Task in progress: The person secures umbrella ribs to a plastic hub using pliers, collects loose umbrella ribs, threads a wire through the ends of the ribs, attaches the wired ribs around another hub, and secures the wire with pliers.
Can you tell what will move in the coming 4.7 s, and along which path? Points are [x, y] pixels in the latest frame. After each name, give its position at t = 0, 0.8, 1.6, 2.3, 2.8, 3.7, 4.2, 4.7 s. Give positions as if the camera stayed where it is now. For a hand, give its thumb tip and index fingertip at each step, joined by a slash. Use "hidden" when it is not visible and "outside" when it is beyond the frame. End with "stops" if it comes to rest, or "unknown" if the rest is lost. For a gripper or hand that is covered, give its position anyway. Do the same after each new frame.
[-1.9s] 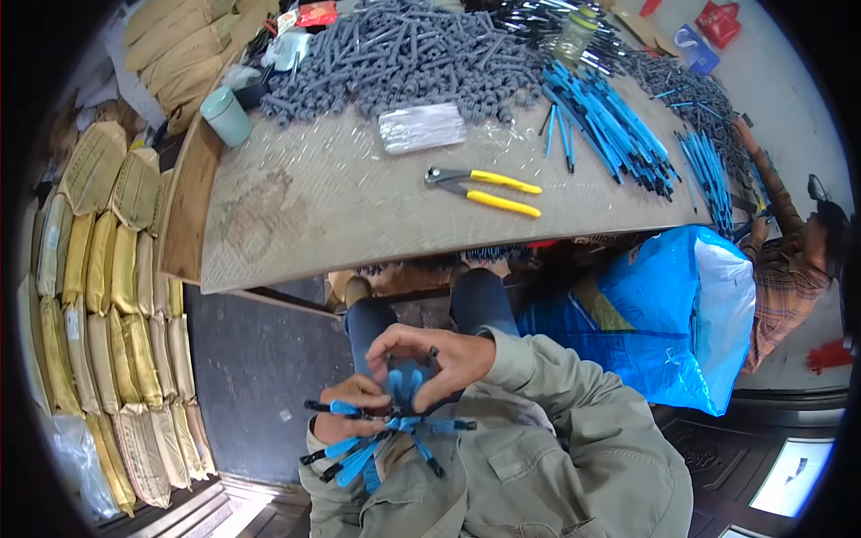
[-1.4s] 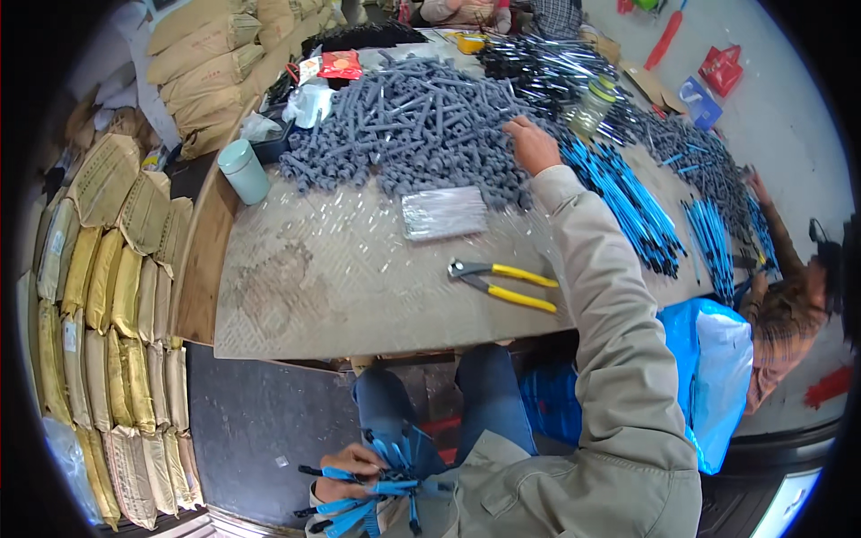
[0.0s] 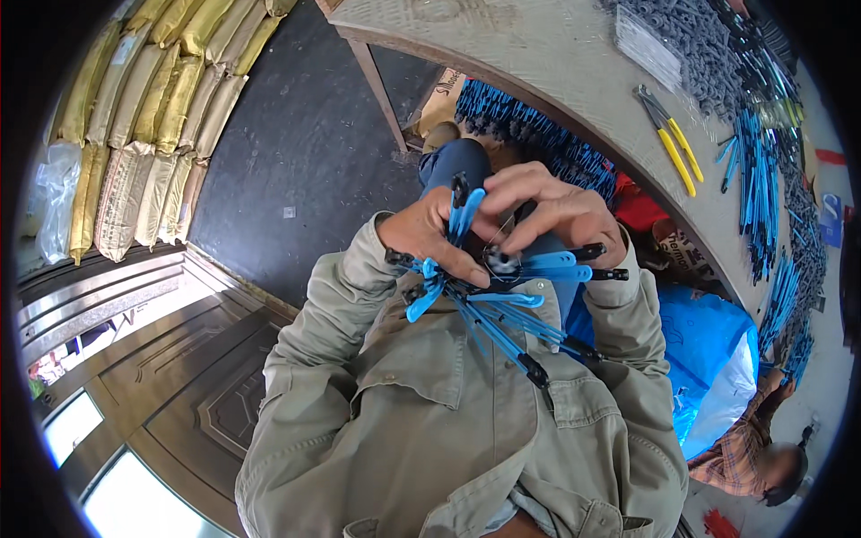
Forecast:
gray plastic hub: [503, 253] [506, 263] [497, 261] [496, 256] [497, 251] [493, 256] [495, 262] [500, 284]
left hand: [486, 283]/[511, 252] [493, 289]/[489, 256] [478, 289]/[472, 261] [482, 283]/[470, 260] [481, 278]/[471, 252] [474, 279]/[485, 240] [475, 284]/[485, 245] [472, 286]/[474, 257]
right hand: [547, 274]/[506, 229] [517, 275]/[522, 250] [507, 258]/[504, 239] [506, 261]/[501, 238] [507, 256]/[505, 240] [508, 285]/[517, 240] [498, 276]/[508, 234] [500, 314]/[506, 270]

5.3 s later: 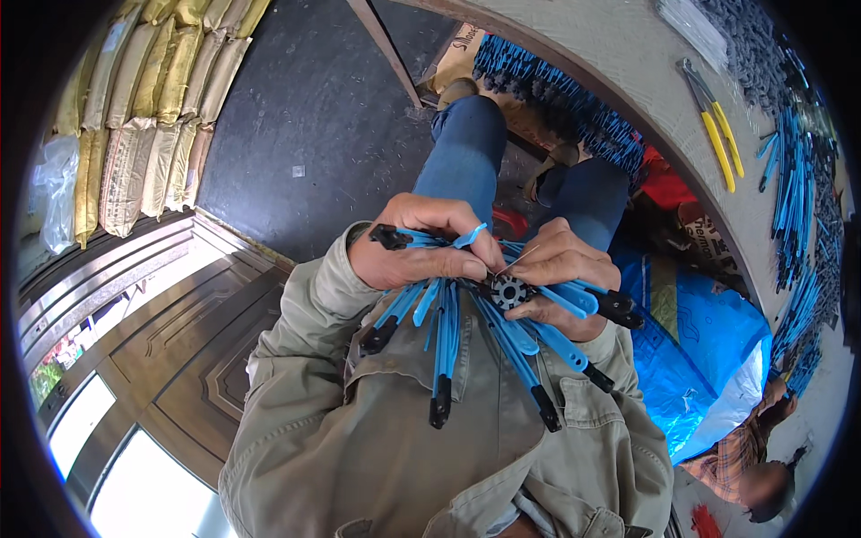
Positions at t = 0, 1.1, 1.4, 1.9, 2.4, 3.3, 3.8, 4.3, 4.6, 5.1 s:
bundle of blue umbrella ribs: [491, 296] [470, 184] [495, 214] [496, 226] [466, 264] [476, 241] [489, 212] [480, 255] [478, 264] [487, 276]
gray plastic hub: [507, 292] [488, 190] [504, 220] [512, 235] [469, 272] [476, 247] [486, 223] [472, 259] [474, 270] [485, 282]
yellow-handled pliers: [712, 121] [712, 121] [712, 121] [712, 121] [712, 121] [712, 121] [708, 106] [577, 249] [575, 256] [581, 244]
left hand: [480, 277]/[482, 261] [467, 254]/[433, 167] [474, 241]/[503, 190] [498, 267]/[510, 205] [480, 311]/[487, 256] [498, 258]/[494, 228] [503, 240]/[506, 214] [504, 290]/[503, 249] [502, 301]/[503, 261] [493, 299]/[509, 270]
right hand: [505, 321]/[518, 278] [477, 215]/[497, 178] [496, 241]/[523, 206] [500, 270]/[525, 222] [488, 290]/[481, 276] [530, 249]/[529, 241] [709, 126]/[721, 135] [600, 239]/[588, 199] [606, 243]/[597, 203] [604, 208]/[623, 213]

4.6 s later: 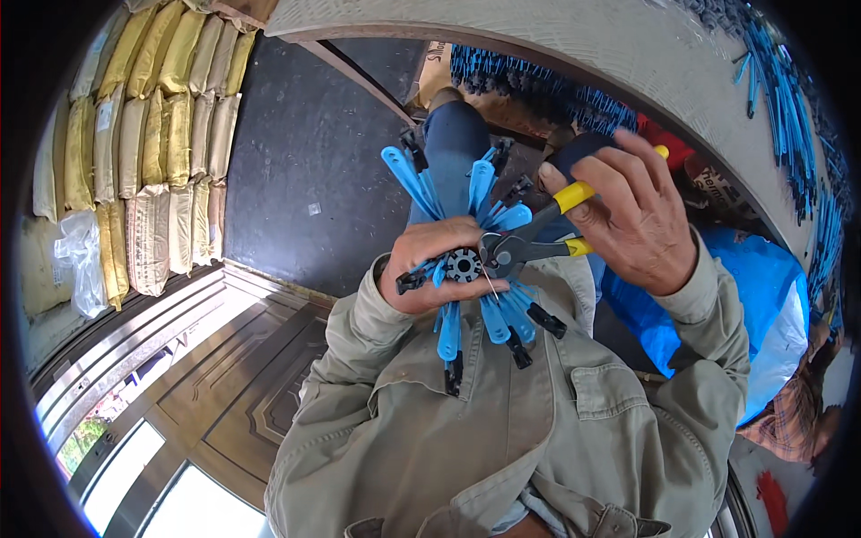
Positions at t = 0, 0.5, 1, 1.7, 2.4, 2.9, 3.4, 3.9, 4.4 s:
bundle of blue umbrella ribs: [465, 258] [476, 268] [471, 261] [469, 244] [478, 240] [492, 249] [481, 255] [482, 255] [474, 248]
gray plastic hub: [463, 265] [475, 274] [468, 265] [468, 249] [480, 244] [496, 254] [477, 261] [481, 259] [474, 251]
yellow-handled pliers: [549, 229] [552, 216] [548, 205] [550, 229] [572, 211] [609, 244] [580, 198] [590, 219] [573, 216]
left hand: [497, 290]/[488, 250] [487, 290]/[494, 258] [486, 274]/[490, 250] [491, 246]/[501, 229] [503, 254]/[503, 237] [515, 258]/[518, 240] [504, 262]/[506, 244] [503, 267]/[512, 243] [496, 263]/[505, 231]
right hand: [586, 210]/[562, 171] [576, 175]/[593, 174] [569, 167]/[574, 166] [560, 217]/[565, 207] [582, 162]/[594, 153] [535, 257]/[540, 238] [514, 259]/[519, 235] [590, 190]/[592, 177] [572, 181]/[570, 167]

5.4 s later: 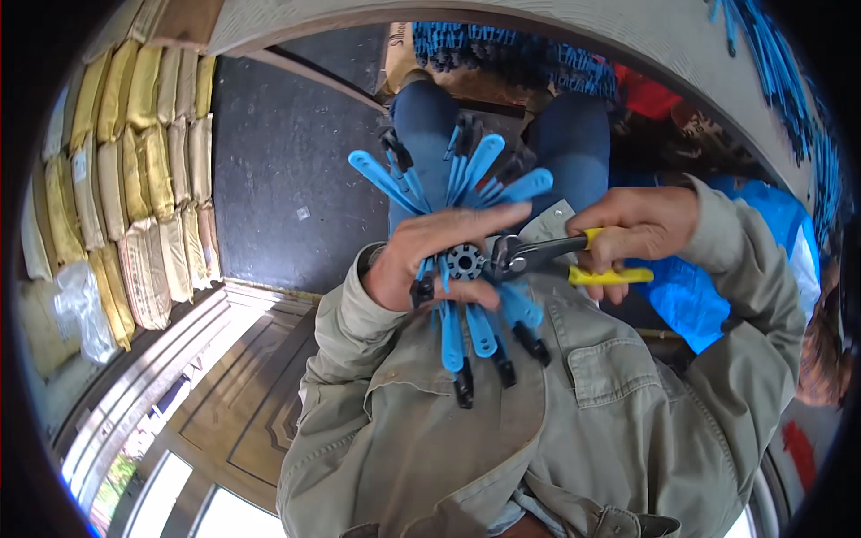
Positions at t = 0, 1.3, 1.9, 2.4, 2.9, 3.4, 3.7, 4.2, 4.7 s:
bundle of blue umbrella ribs: [463, 256] [436, 245] [423, 236] [419, 250] [419, 250] [437, 255] [428, 247] [418, 253] [416, 249]
gray plastic hub: [464, 262] [439, 253] [441, 240] [439, 249] [428, 256] [449, 255] [442, 244] [443, 246] [449, 245]
yellow-handled pliers: [560, 257] [535, 261] [527, 221] [527, 226] [501, 234] [535, 281] [526, 272] [533, 226] [535, 228]
left hand: [495, 293]/[513, 227] [483, 305]/[497, 232] [490, 273]/[473, 201] [481, 291]/[476, 216] [482, 287]/[464, 215] [469, 322]/[482, 237] [460, 315]/[470, 237] [480, 301]/[481, 206] [487, 294]/[475, 207]
right hand: [603, 291]/[578, 268] [609, 328]/[549, 261] [577, 234]/[547, 203] [567, 226]/[562, 199] [516, 239]/[518, 213] [580, 305]/[582, 327] [562, 304]/[570, 318] [590, 222]/[569, 200] [586, 235]/[568, 210]

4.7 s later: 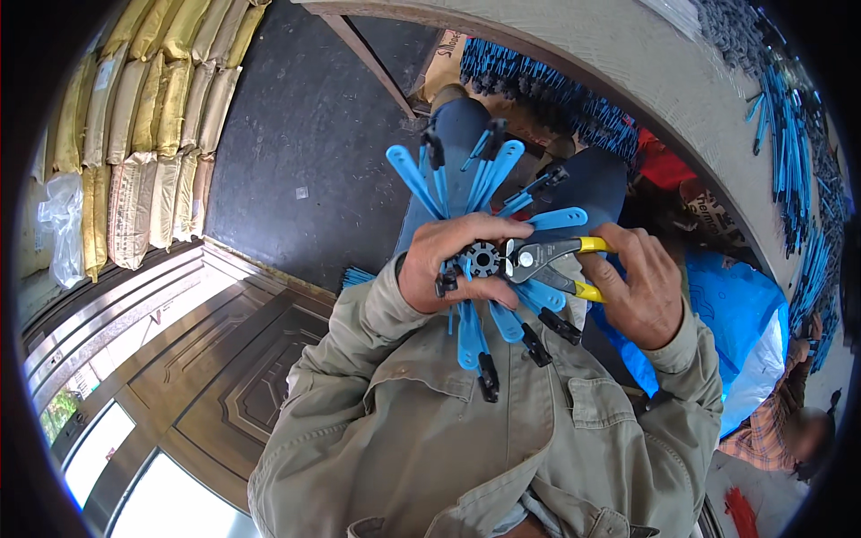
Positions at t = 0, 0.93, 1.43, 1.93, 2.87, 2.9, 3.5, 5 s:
bundle of blue umbrella ribs: [482, 253] [485, 259] [479, 232] [341, 61] outside outside stops
gray plastic hub: [483, 258] [478, 261] [476, 236] hidden hidden hidden [297, 32] [297, 32]
yellow-handled pliers: [557, 262] [587, 273] [570, 253] [708, 97] [712, 106] stops
left hand: [511, 311]/[523, 230] [493, 324]/[513, 257] [502, 292]/[512, 225] [327, 14]/[340, 10] outside outside [579, 163]/[602, 150] [590, 58]/[601, 64]
right hand: [598, 279]/[591, 253] [617, 321]/[619, 290] [591, 298]/[600, 270] [696, 122]/[717, 117] [784, 130]/[787, 137] [790, 133]/[791, 140] unknown

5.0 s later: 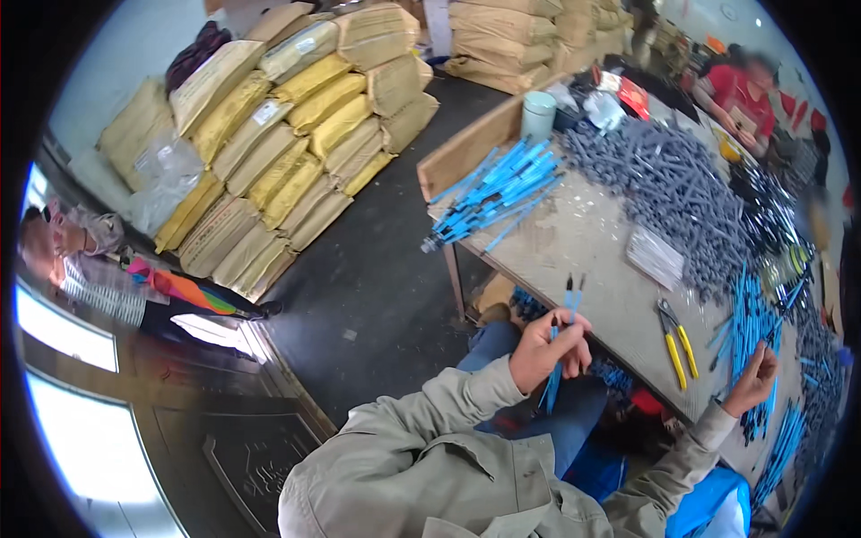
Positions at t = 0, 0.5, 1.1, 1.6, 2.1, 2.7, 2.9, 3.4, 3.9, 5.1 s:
bunch of loose blue umbrella ribs: [562, 343] [573, 346] [565, 377] [572, 378] [562, 398] [572, 372] [599, 368] [573, 377] [579, 414] [583, 369]
blue folding umbrella rib: hidden hidden hidden [708, 328] [714, 331] [694, 424] [634, 388] hidden hidden hidden
blue folding umbrella rib: hidden hidden hidden hidden hidden hidden hidden hidden [748, 320] [658, 404]
left hand: [576, 328]/[585, 330] [568, 340]/[582, 326] [562, 338]/[571, 332] [575, 369]/[583, 378] [574, 382]/[573, 398] [584, 358]/[596, 359] [604, 351]/[614, 346] [574, 346]/[581, 342] [593, 399]/[585, 416] [599, 349]/[608, 348]
right hand: [758, 347]/[759, 352] [590, 382]/[596, 383] [728, 345]/[728, 347] [727, 343]/[733, 339] [721, 339]/[728, 340] [702, 428]/[706, 436] [621, 418]/[632, 422] [745, 321]/[751, 321] [754, 326]/[756, 321] [674, 395]/[680, 375]

